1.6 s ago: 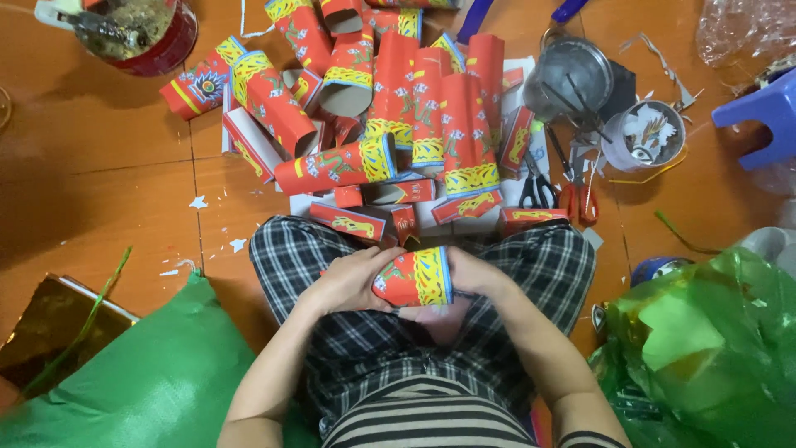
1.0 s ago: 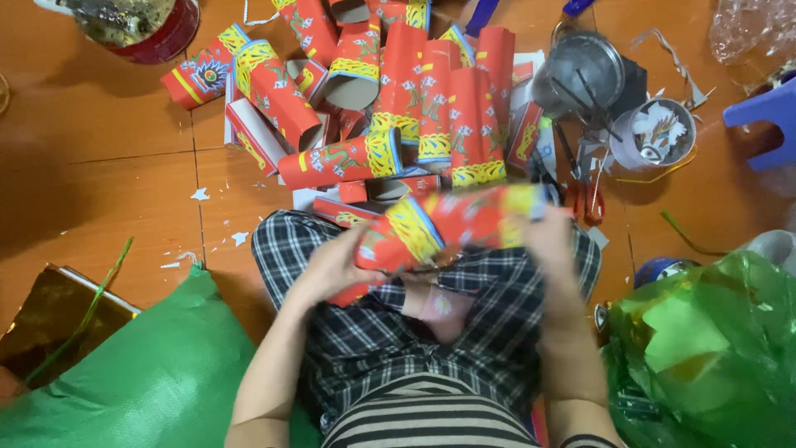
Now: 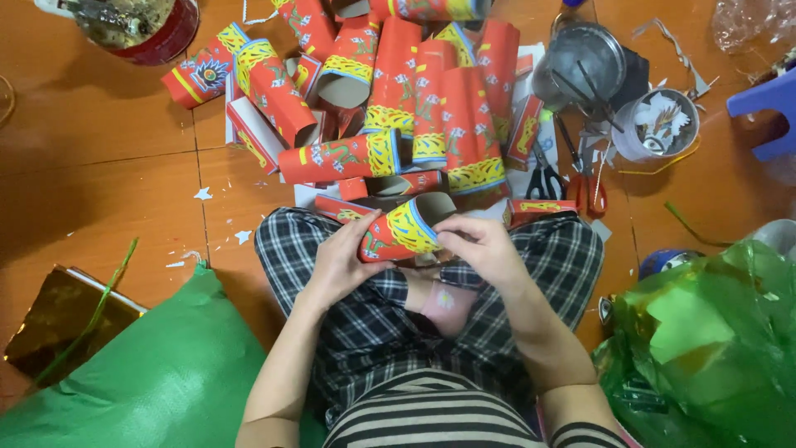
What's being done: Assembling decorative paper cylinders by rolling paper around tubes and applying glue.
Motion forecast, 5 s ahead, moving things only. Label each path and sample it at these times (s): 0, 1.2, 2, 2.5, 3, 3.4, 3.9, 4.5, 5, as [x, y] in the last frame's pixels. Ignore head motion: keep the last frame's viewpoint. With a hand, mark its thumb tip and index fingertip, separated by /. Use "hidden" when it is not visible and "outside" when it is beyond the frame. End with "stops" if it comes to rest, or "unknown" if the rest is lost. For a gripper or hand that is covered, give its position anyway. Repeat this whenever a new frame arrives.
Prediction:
red paper tube with yellow band: [404, 229] [404, 246] [423, 263] [407, 233] [323, 101] [300, 28] stops
red paper tube with yellow band: hidden hidden hidden [488, 214] [432, 65] [460, 32] stops
red paper tube with blue flower: [205, 68] [205, 68] [205, 68] [205, 68] [205, 68] [205, 68] [200, 56] [184, 54] [184, 54]
red paper tube with yellow band: [275, 92] [275, 92] [275, 92] [275, 92] [275, 92] [259, 77] [265, 41] [246, 46] [246, 46]
red paper shoe-shaped piece: [342, 209] [342, 209] [342, 209] [342, 209] [342, 209] [342, 209] [342, 209] [328, 156] [345, 153]
left hand: [394, 268]/[378, 210] [392, 282]/[389, 220] [400, 296]/[409, 238] [392, 273]/[385, 220] [253, 159]/[209, 158] [274, 108]/[261, 121] [280, 130]/[262, 126] [340, 172]/[315, 151] [319, 166]/[319, 160]
right hand: [441, 237]/[434, 234] [438, 250]/[430, 249] [425, 274]/[416, 254] [486, 217]/[499, 205] [431, 248]/[460, 206] [390, 176]/[436, 147] [468, 195]/[461, 188] [509, 206]/[514, 181] [413, 150]/[408, 134]

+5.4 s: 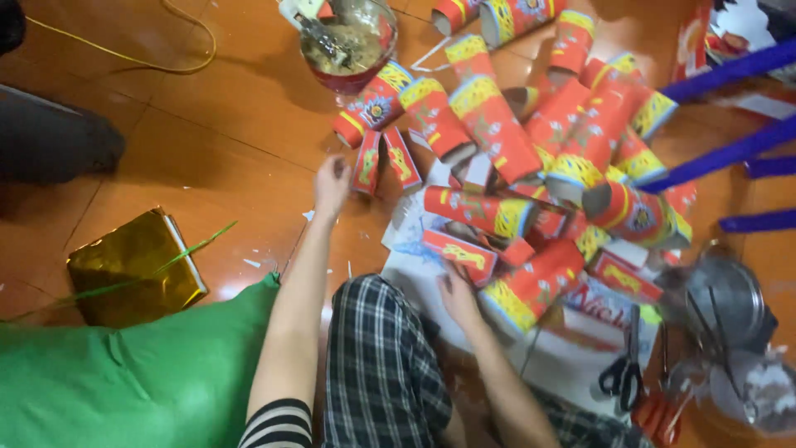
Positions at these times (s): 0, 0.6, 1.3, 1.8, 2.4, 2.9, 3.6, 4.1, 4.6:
white hot glue gun: [311, 22] [311, 22] [291, 244] [317, 235] [327, 245] [331, 264] [548, 347] outside outside
round red glue-stained tin: [350, 45] [350, 45] [302, 207] [309, 355] [309, 355] [309, 355] [309, 355] [331, 264] [317, 244]
red paper shoe-shaped piece: [460, 255] [455, 276] [414, 286] stops
left hand: [350, 169]/[347, 158] [323, 95]/[324, 92] [360, 215]/[361, 214] [333, 261]/[304, 230] [299, 222]/[302, 219] [300, 270]/[294, 251] [459, 308]/[477, 282] [305, 262]/[265, 253] [277, 264]/[271, 250]
right hand: [437, 279]/[440, 258] [447, 292]/[453, 279] [448, 292]/[446, 283] [461, 352]/[456, 342] [468, 371]/[465, 357] [462, 370]/[456, 356] [503, 298]/[497, 287] outside outside

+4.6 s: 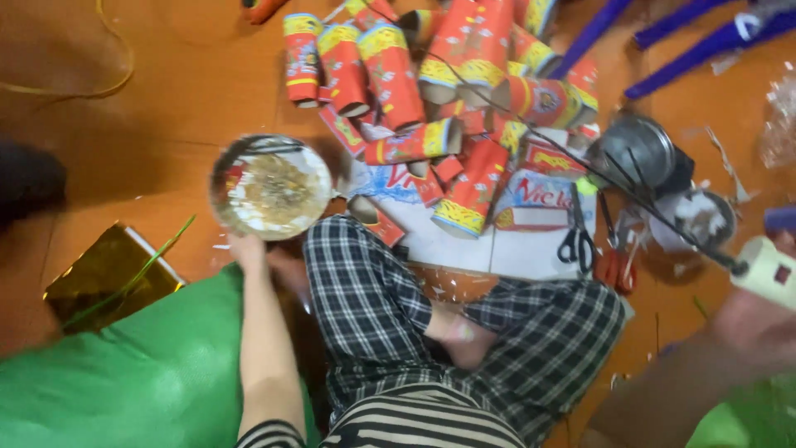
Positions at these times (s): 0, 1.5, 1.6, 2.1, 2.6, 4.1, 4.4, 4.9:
white hot glue gun: [771, 271] [779, 272] [713, 262] [568, 235] [565, 243] [487, 248] [485, 245] [473, 240]
round red glue-stained tin: [271, 187] [613, 225] [624, 233] stops
red paper tube with yellow band: [410, 144] [410, 144] [410, 144] [410, 144] [394, 176] hidden hidden hidden
left hand: [248, 227]/[240, 219] [561, 250]/[547, 238] [515, 259]/[513, 256] [396, 190]/[399, 180] [440, 223]/[431, 216] [404, 169]/[403, 150] [405, 173]/[394, 146] [417, 184]/[397, 151]
right hand: outside [700, 275]/[704, 235] [659, 267]/[651, 231] [540, 249]/[545, 241] [548, 259]/[539, 254] [472, 266]/[460, 269] [473, 259]/[459, 264] [461, 251]/[449, 262]

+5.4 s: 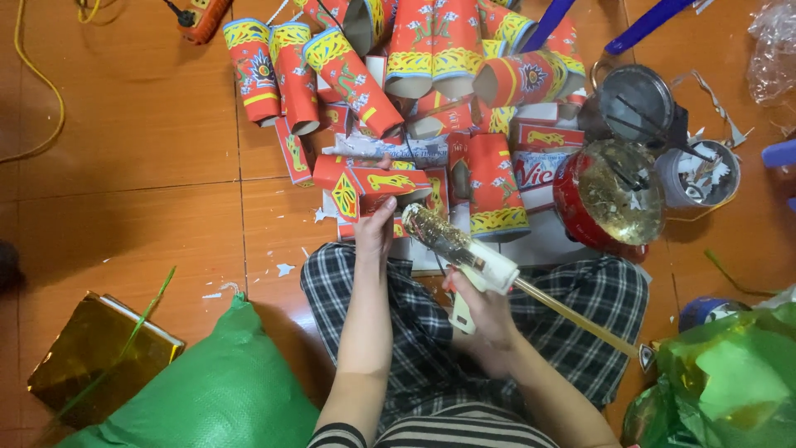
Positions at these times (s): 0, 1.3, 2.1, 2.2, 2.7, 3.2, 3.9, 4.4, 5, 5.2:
white hot glue gun: [465, 253] [496, 245] [671, 231] [663, 224] [607, 191] [607, 191] [607, 191] [616, 196] [631, 234] [629, 231]
red paper shoe-shaped piece: [379, 189] [379, 171] [610, 267] [608, 263] [565, 246] [573, 241] [566, 240] [579, 239] [450, 195] [347, 211]
left hand: [399, 202]/[369, 167] [406, 185]/[380, 167] [603, 289]/[616, 263] [607, 287]/[620, 255] [564, 270]/[570, 246] [575, 263]/[574, 247] [567, 264]/[568, 244] [579, 265]/[578, 247] [455, 208]/[433, 197] [339, 205]/[340, 197]
right hand: [449, 262]/[441, 277] [483, 266]/[509, 239] [656, 229]/[651, 225] [639, 221]/[641, 223] [623, 223]/[618, 215] [604, 202]/[618, 191] [634, 221]/[659, 206] [654, 223]/[660, 222] [579, 253]/[578, 252] [533, 232]/[530, 244]

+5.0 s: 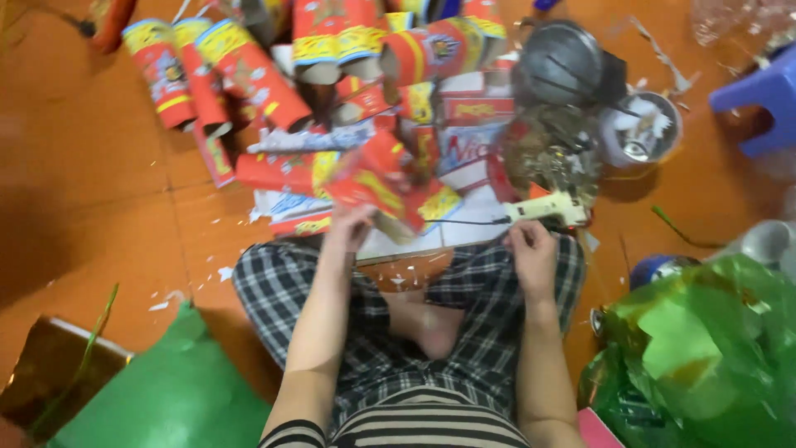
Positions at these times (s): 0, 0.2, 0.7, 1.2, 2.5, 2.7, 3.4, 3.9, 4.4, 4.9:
red paper tube with yellow band: [417, 193] [417, 193] [394, 192] [394, 214] [403, 265] [402, 263] [398, 256] [392, 238] [381, 257] [384, 257]
red paper shoe-shaped piece: [371, 187] [263, 217] [321, 208] [350, 239] [344, 195] [354, 200] [363, 205] [314, 194] [311, 199] [335, 187]
left hand: [375, 199]/[356, 190] [251, 212]/[256, 203] [326, 210]/[320, 191] [356, 267]/[355, 239] [368, 215]/[350, 192] [375, 219]/[359, 195] [382, 224]/[363, 200] [344, 207]/[317, 188] [344, 213]/[322, 191] [334, 219]/[326, 185]
right hand: [512, 230]/[511, 229] [461, 214]/[459, 227] [445, 197]/[452, 192] [441, 239]/[447, 227] [396, 275]/[401, 236] [398, 273]/[402, 237] [386, 248]/[398, 230] [439, 258]/[446, 260] [397, 284]/[396, 294] [397, 273]/[394, 288]

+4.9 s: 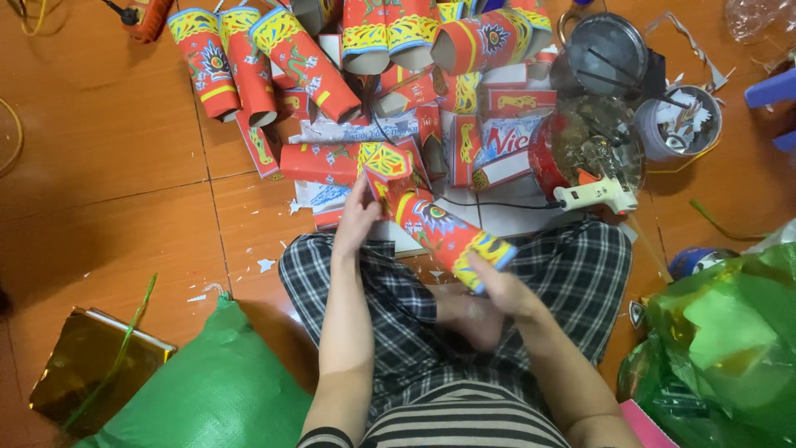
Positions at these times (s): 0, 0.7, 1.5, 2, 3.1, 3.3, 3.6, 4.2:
white hot glue gun: [599, 190] [599, 190] [599, 190] [599, 190] [622, 190] [626, 195] [519, 214] [451, 224]
red paper tube with yellow band: [450, 236] [452, 221] [168, 120] [161, 87] stops
red paper shoe-shaped piece: [388, 171] [386, 169] [150, 183] [183, 139] stops
red paper shoe-shaped piece: [430, 139] [430, 139] [430, 139] [443, 141] [405, 186] [397, 181] [377, 177] [363, 177]
left hand: [388, 202]/[379, 169] [386, 191]/[390, 178] [157, 196]/[178, 191] [396, 179]/[389, 171] [395, 167]/[387, 167] [387, 163]/[378, 163] [361, 167]/[351, 159] [369, 179]/[341, 159]
right hand: [462, 253]/[457, 269] [489, 227]/[471, 238] [437, 212]/[431, 201] [446, 203]/[439, 197] [588, 188]/[609, 199] [580, 195]/[598, 191] [504, 228]/[498, 224] [439, 247]/[443, 246]

